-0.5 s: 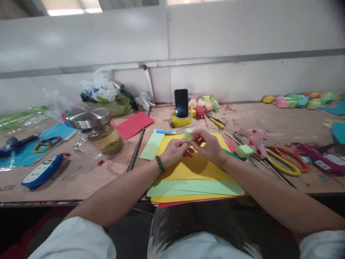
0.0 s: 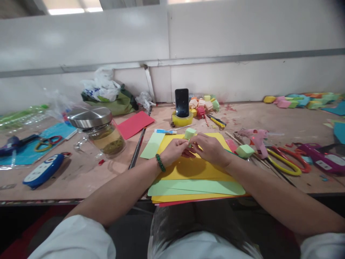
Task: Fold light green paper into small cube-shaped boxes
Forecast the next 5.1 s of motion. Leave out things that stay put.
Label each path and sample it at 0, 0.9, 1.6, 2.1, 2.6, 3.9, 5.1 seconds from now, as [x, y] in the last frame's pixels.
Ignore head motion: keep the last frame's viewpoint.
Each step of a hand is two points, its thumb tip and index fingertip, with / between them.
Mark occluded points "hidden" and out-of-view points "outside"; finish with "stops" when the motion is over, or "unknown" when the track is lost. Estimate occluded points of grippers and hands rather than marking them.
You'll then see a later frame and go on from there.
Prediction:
small folded light green paper piece: [190, 145] [190, 144] [192, 145] [190, 139] [191, 143] [190, 144] [193, 138]
left hand: [197, 142]/[194, 149] [195, 142]/[194, 150] [196, 140]/[190, 153] [195, 140]/[190, 144] [194, 140]/[191, 145] [195, 143]/[192, 146] [195, 137]/[195, 142]
right hand: [194, 143]/[191, 146] [189, 143]/[193, 144] [191, 142]/[194, 147] [191, 137]/[197, 143] [188, 141]/[198, 141] [192, 142]/[189, 144] [190, 138]/[192, 138]

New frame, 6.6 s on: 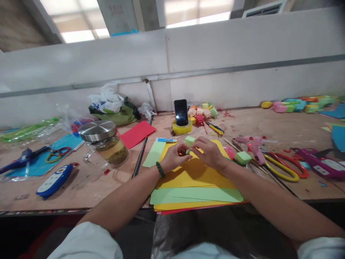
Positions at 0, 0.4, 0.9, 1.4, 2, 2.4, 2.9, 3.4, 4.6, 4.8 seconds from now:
small folded light green paper piece: [188, 151] [190, 152] [190, 152] [189, 155] [192, 158] stops
light green paper strip: [154, 153] [154, 153] [154, 153] [154, 153] [158, 150] [159, 145] [200, 176] stops
left hand: [195, 157]/[188, 152] [192, 153]/[189, 156] [192, 151]/[191, 155] [175, 142]/[179, 139] [161, 157]/[155, 150] [154, 151]/[153, 153] [190, 185]/[194, 186] [181, 171]/[180, 178] [190, 182]/[199, 177] [189, 184]/[197, 179]
right hand: [191, 148]/[191, 151] [191, 146]/[192, 149] [190, 149]/[189, 151] [191, 151]/[190, 155] [226, 171]/[219, 170] [230, 172]/[224, 167] [219, 182]/[213, 185] [217, 171]/[221, 178] [210, 181]/[202, 179] [212, 182]/[204, 181]

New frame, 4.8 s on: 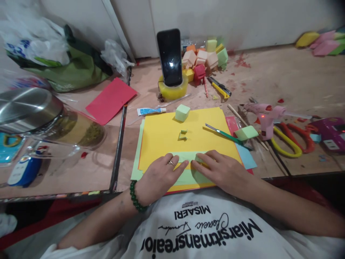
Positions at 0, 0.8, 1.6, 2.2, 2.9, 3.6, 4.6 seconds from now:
light green paper strip: [188, 158] [191, 160] [189, 158] [189, 156] [189, 159] [189, 159] [172, 176]
left hand: [177, 168]/[187, 161] [174, 160]/[176, 149] [170, 163]/[171, 168] [170, 159]/[169, 166] [170, 173]/[178, 166] [166, 173]/[181, 163] [174, 176]/[168, 153]
right hand: [204, 165]/[194, 162] [206, 162]/[203, 149] [210, 161]/[211, 165] [209, 157]/[212, 164] [211, 168]/[203, 168] [213, 162]/[211, 169] [203, 190]/[197, 197]

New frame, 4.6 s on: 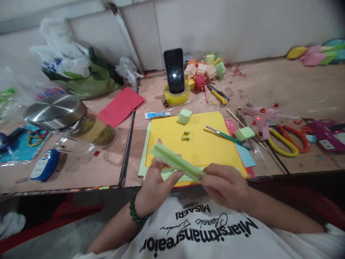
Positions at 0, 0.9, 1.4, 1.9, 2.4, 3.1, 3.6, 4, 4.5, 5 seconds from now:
light green paper strip: [178, 163] [191, 161] [190, 158] [190, 158] [191, 157] [191, 159] [190, 157] [190, 160] [188, 163] [185, 129]
left hand: [179, 169]/[173, 149] [188, 170]/[187, 164] [176, 164]/[177, 167] [174, 161]/[174, 167] [173, 161]/[180, 160] [179, 167]/[177, 173] [176, 159]/[175, 162] [174, 158]/[175, 162] [186, 168]/[189, 151] [190, 128]/[192, 140]
right hand: [205, 179]/[200, 185] [205, 165]/[197, 162] [207, 157]/[207, 160] [206, 153]/[208, 159] [206, 154]/[202, 155] [207, 163]/[201, 163] [203, 153]/[201, 153] [205, 157]/[204, 154] [201, 159]/[202, 166] [185, 122]/[191, 126]

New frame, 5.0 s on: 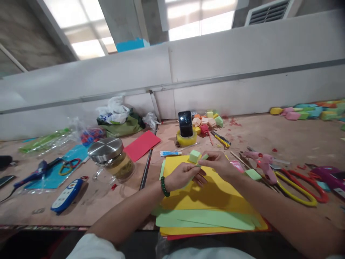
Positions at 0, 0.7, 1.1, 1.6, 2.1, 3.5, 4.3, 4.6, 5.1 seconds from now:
light green paper strip: [197, 167] [200, 165] [201, 168] [180, 149] [185, 154] [186, 160] [185, 155] stops
left hand: [202, 166]/[204, 177] [201, 173]/[204, 184] [201, 184]/[201, 190] [189, 156]/[190, 159] [194, 163]/[192, 168] [191, 158]/[186, 164] [196, 164]/[192, 168] [196, 164]/[195, 167] [196, 165]/[195, 167]
right hand: [197, 161]/[202, 164] [200, 156]/[204, 159] [203, 154]/[208, 159] [201, 156]/[200, 156] [196, 173]/[190, 176] [195, 173]/[191, 174] [195, 171]/[191, 173] [192, 168]/[194, 172] [192, 166]/[195, 169]

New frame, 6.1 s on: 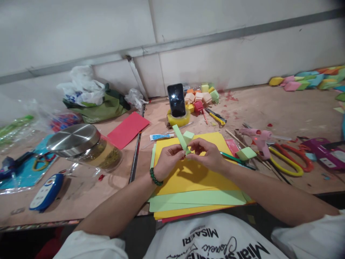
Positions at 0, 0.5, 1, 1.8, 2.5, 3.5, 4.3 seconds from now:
light green paper strip: [181, 140] [179, 138] [178, 137] [181, 136] [181, 138] [188, 137] [198, 143]
left hand: [189, 151]/[189, 151] [187, 148]/[183, 150] [191, 151]/[187, 155] [190, 150]/[188, 157] [194, 155]/[188, 160] [194, 155]/[186, 160] [194, 162]/[193, 169]
right hand: [185, 156]/[187, 148] [189, 155]/[185, 157] [191, 154]/[187, 157] [185, 153]/[189, 152] [187, 151]/[192, 156] [189, 154]/[196, 157] [186, 157]/[191, 159]

